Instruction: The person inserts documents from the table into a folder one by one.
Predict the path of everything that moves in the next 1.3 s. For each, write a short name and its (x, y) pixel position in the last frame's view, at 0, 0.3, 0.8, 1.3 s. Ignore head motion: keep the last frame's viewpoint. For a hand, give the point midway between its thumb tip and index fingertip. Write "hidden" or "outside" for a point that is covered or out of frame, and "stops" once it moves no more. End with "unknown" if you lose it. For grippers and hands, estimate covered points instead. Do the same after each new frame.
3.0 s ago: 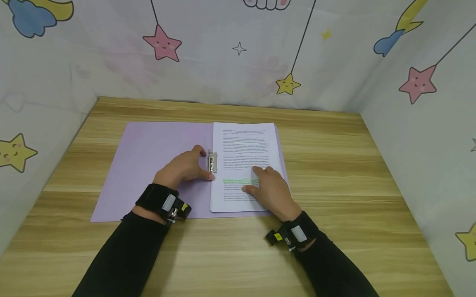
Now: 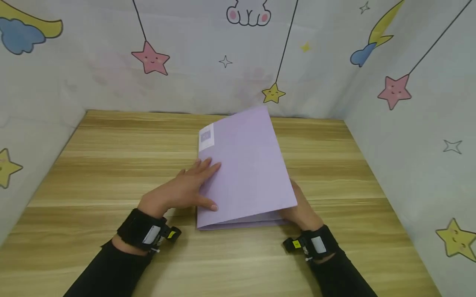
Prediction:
purple folder with metal clip: (242, 171) (241, 179) (239, 179) (236, 179)
right hand: (265, 184) (281, 174) (256, 189) (229, 192)

